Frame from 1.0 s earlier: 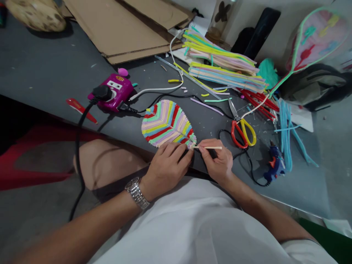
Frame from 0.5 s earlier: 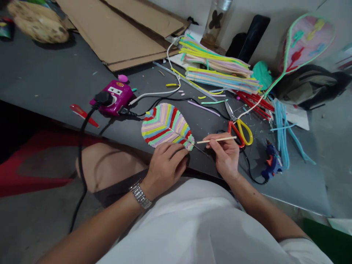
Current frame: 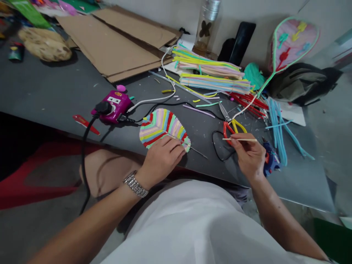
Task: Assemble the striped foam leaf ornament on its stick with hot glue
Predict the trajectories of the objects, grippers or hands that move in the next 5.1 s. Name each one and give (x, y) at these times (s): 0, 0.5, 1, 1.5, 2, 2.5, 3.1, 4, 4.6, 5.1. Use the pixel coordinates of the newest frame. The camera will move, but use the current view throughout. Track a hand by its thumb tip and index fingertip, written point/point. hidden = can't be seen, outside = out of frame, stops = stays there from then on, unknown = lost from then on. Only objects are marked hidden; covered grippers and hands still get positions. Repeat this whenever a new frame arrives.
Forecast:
striped pipe-cleaner leaf on a stem: (163, 130) (166, 129) (166, 138) (162, 144) stops
short wooden stick: (240, 139) (253, 143) (254, 147) stops
red and yellow handled scissors: (230, 123) (230, 123) (230, 123) (235, 127) (248, 160) (227, 168) (219, 162) stops
left hand: (184, 151)/(184, 151) (184, 144)/(189, 133) (188, 141)/(187, 137) (185, 141)/(186, 140) (191, 144)/(190, 144) (190, 143)/(189, 144) (187, 141)/(188, 142) (190, 141)/(189, 142) (191, 141)/(189, 143) (190, 137)/(190, 138)
right hand: (234, 140)/(232, 138) (253, 147)/(245, 138) (255, 145)/(249, 137) (240, 137)/(238, 134) (237, 175)/(245, 169) (230, 177)/(242, 179) (222, 170)/(234, 171) (218, 171)/(230, 173) stops

